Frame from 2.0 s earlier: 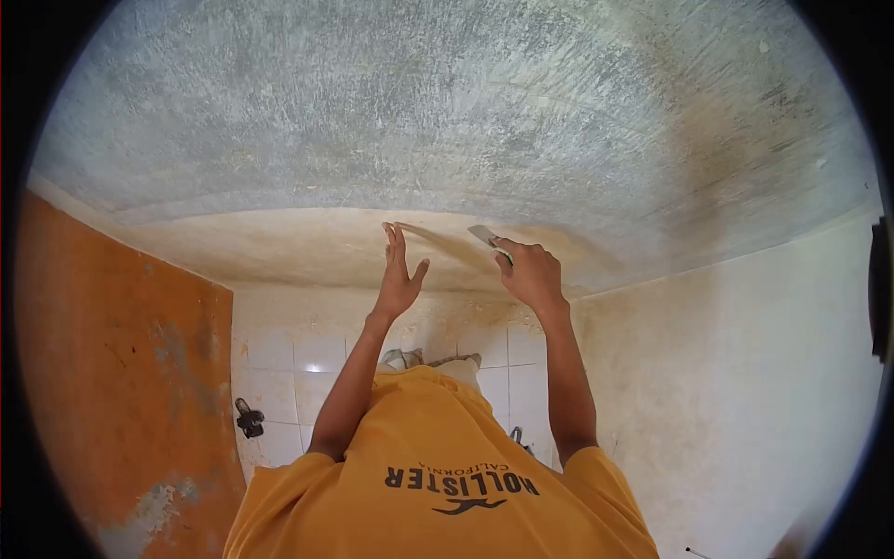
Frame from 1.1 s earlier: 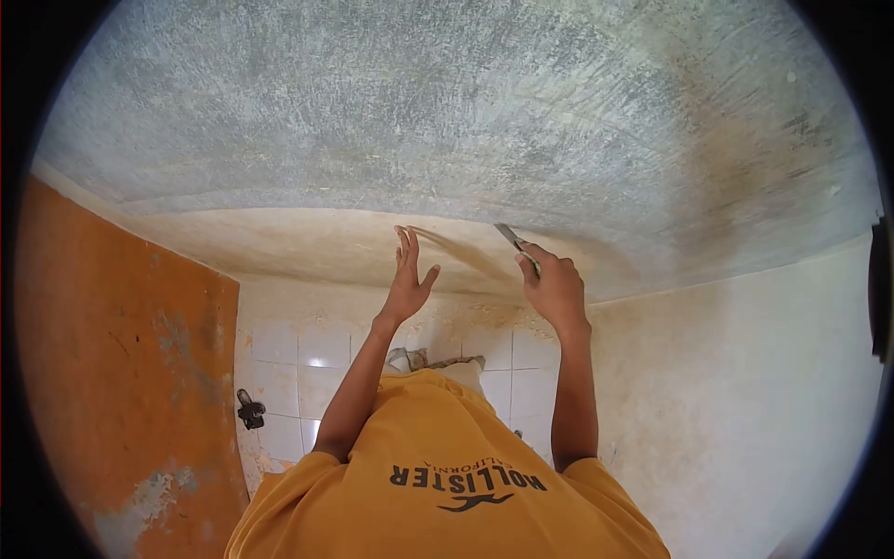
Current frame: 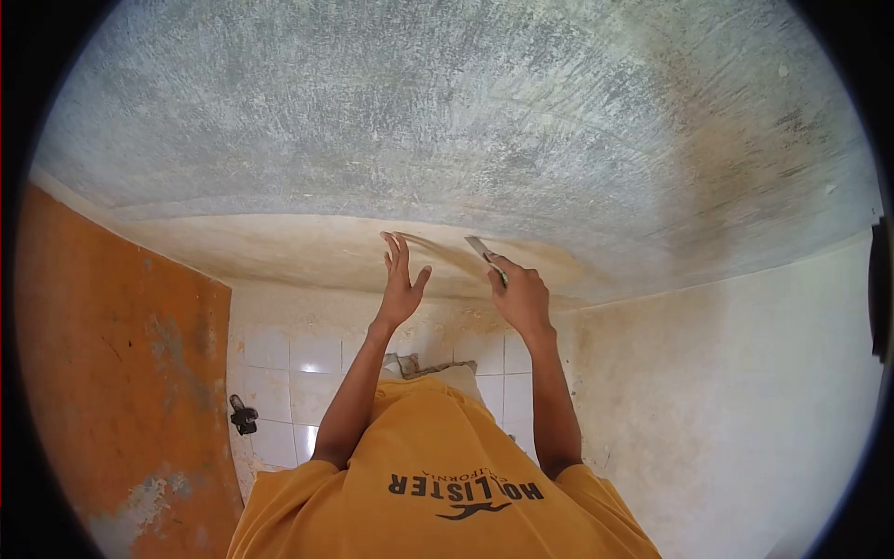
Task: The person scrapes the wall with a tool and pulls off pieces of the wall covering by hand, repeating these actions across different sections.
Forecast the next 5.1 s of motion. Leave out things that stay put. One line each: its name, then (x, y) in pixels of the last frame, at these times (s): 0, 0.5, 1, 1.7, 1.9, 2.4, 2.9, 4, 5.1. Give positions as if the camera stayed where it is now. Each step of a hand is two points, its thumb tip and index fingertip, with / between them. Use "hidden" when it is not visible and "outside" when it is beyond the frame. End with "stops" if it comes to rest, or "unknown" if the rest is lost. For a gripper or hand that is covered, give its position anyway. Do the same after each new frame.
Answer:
metal scraper with green and white handle: (487, 256) (487, 257) (512, 306) (513, 286) (512, 270) (509, 273) (503, 261) (505, 262) (549, 332)
left hand: (428, 268)/(397, 230) (429, 272)/(402, 248) (510, 303)/(507, 293) (518, 287)/(503, 272) (519, 275)/(500, 259) (521, 279)/(496, 263) (514, 265)/(490, 252) (512, 264)/(488, 253) (549, 337)/(526, 320)
right hand: (492, 273)/(493, 258) (489, 271)/(489, 258) (516, 323)/(528, 285) (582, 329)/(575, 311) (583, 303)/(575, 284) (570, 288)/(560, 273) (560, 284)/(548, 275) (550, 292)/(537, 285) (562, 336)/(547, 340)

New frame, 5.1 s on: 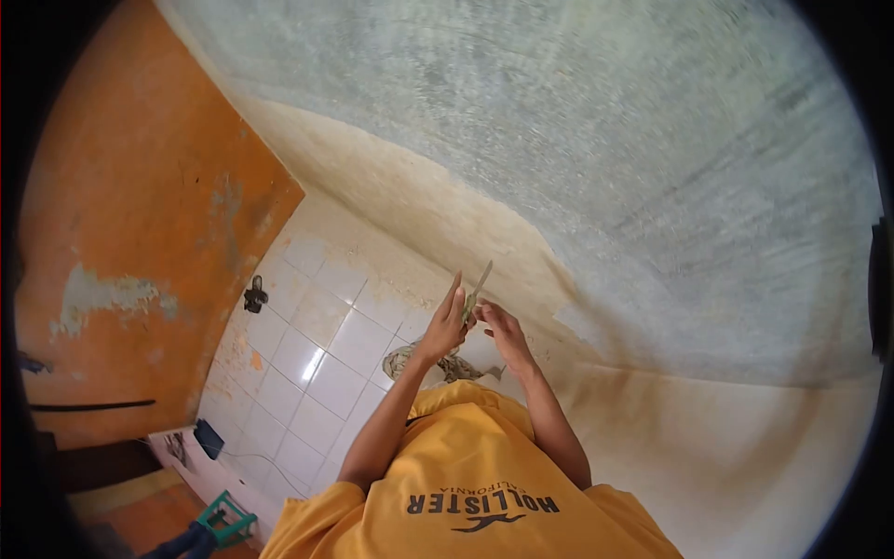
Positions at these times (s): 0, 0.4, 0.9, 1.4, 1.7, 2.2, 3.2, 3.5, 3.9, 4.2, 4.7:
metal scraper with green and white handle: (474, 295) (450, 341) (449, 300) (412, 271) (425, 231) (463, 228) (413, 186) stops
left hand: (462, 291)/(462, 275) (443, 340)/(431, 320) (333, 284)/(339, 268) (311, 246)/(323, 239) (315, 216)/(327, 210) (333, 169)/(338, 152) (333, 162)/(338, 121) (338, 166)/(343, 125) (346, 168)/(349, 126) unknown
right hand: (486, 308)/(475, 309) (455, 341)/(450, 337) (458, 294)/(448, 297) (416, 265)/(420, 256) (422, 231)/(435, 222) (458, 228)/(458, 225) (415, 182)/(414, 180) (408, 179)/(410, 178) (402, 183)/(406, 183) (409, 183)/(413, 184) (404, 177)/(417, 181)

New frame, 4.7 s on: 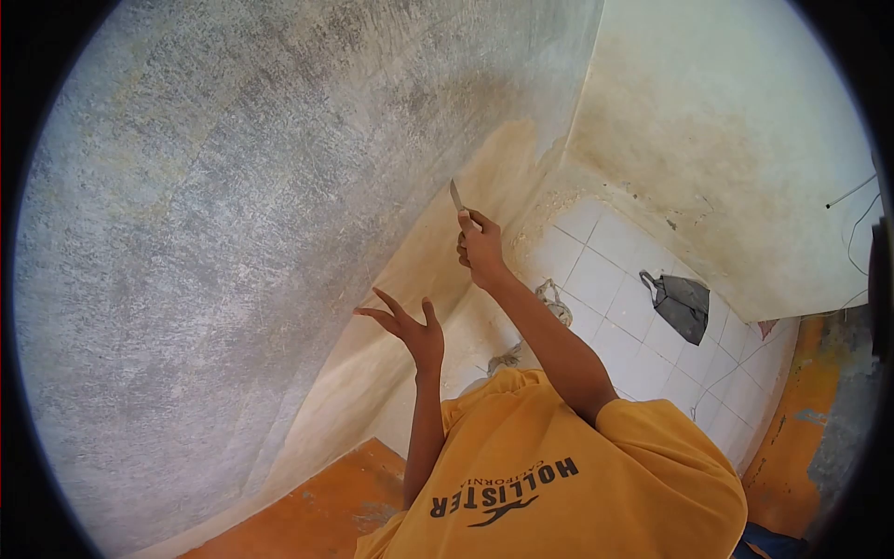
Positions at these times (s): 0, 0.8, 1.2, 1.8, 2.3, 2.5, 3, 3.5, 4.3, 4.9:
metal scraper with green and white handle: (462, 212) (468, 204) (479, 195) (478, 193) (472, 197) (476, 195) (474, 202) (471, 222) (465, 214) (471, 207)
left hand: (425, 297)/(374, 288) (425, 303)/(374, 297) (433, 300)/(383, 291) (442, 280)/(389, 276) (450, 258)/(398, 258) (446, 256)/(395, 254) (436, 266)/(389, 259) (439, 268)/(389, 259) (444, 269)/(393, 258) (447, 269)/(400, 255)
right hand: (460, 212)/(456, 211) (469, 202)/(466, 210) (476, 187)/(469, 188) (475, 189)/(472, 200) (475, 193)/(470, 202) (475, 193)/(469, 201) (473, 200)/(464, 207) (470, 225)/(463, 225) (463, 216)/(456, 216) (469, 210)/(462, 207)

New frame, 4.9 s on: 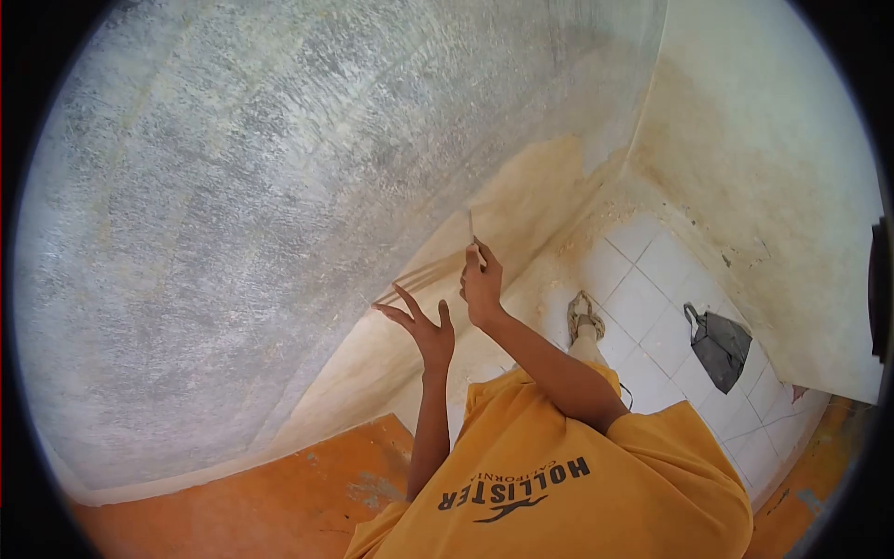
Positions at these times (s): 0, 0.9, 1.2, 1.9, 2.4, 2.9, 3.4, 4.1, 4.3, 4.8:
metal scraper with green and white handle: (474, 243) (497, 193) (500, 187) (495, 199) (494, 196) (490, 209) (480, 204) (483, 218) (481, 208) (488, 208)
left hand: (443, 302)/(394, 286) (467, 258)/(410, 253) (465, 259)/(409, 257) (470, 306)/(416, 304) (452, 267)/(400, 257) (455, 267)/(405, 254) (403, 273)/(340, 284) (408, 236)/(351, 271) (407, 236)/(351, 270) (413, 243)/(354, 272)
right hand: (469, 248)/(468, 240) (511, 201)/(503, 194) (513, 197)/(503, 191) (503, 208)/(493, 201) (508, 205)/(492, 191) (505, 214)/(493, 203) (491, 212)/(480, 202) (493, 222)/(484, 210) (489, 216)/(480, 205) (501, 217)/(486, 203)

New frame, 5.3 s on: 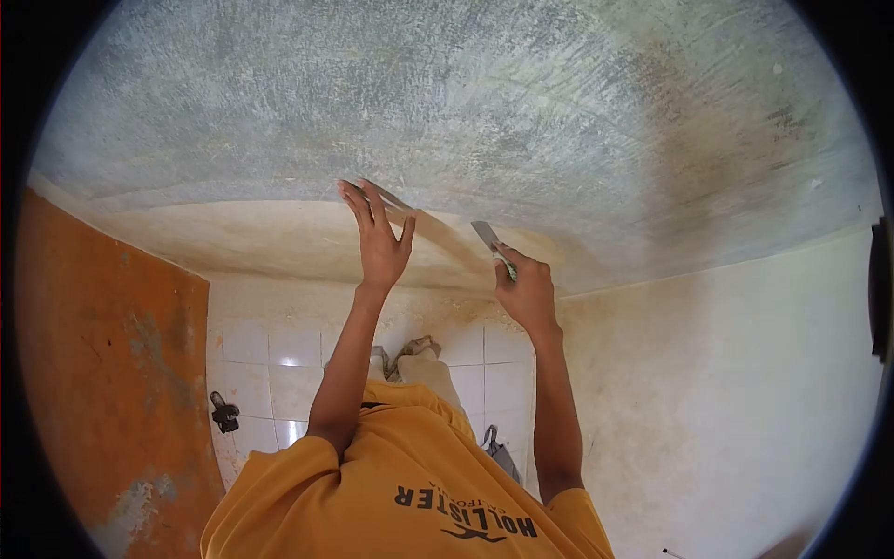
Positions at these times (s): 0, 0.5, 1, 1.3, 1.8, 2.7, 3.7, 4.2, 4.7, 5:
metal scraper with green and white handle: (496, 249) (485, 250) (501, 248) (503, 246) (489, 249) (466, 251) (495, 248) (480, 249) (493, 247) (484, 251)
right hand: (502, 267)/(500, 247) (493, 261)/(491, 242) (499, 260)/(498, 241) (503, 261)/(501, 244) (494, 261)/(493, 245) (469, 260)/(468, 249) (497, 263)/(496, 248) (484, 262)/(483, 247) (496, 259)/(495, 244) (486, 262)/(487, 244)

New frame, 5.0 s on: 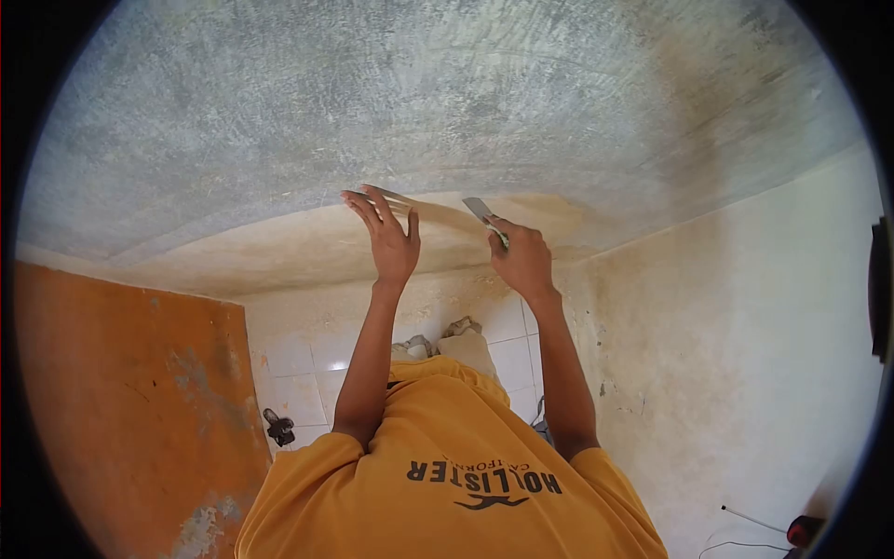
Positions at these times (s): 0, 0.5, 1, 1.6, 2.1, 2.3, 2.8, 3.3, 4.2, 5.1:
metal scraper with green and white handle: (489, 222) (503, 226) (521, 217) (520, 219) (527, 219) (536, 220) (536, 221) (547, 221) stops
left hand: (413, 209)/(364, 184) (413, 211)/(364, 185) (414, 210)/(366, 185) (415, 210)/(366, 185) (450, 219)/(405, 183) (457, 214)/(416, 181) (456, 217)/(417, 182) unknown
right hand: (493, 232)/(491, 214) (511, 227)/(503, 226) (527, 218)/(521, 215) (523, 219)/(517, 219) (534, 218)/(528, 221) (538, 218)/(531, 219) (541, 220)/(534, 220) (550, 219)/(545, 224) stops

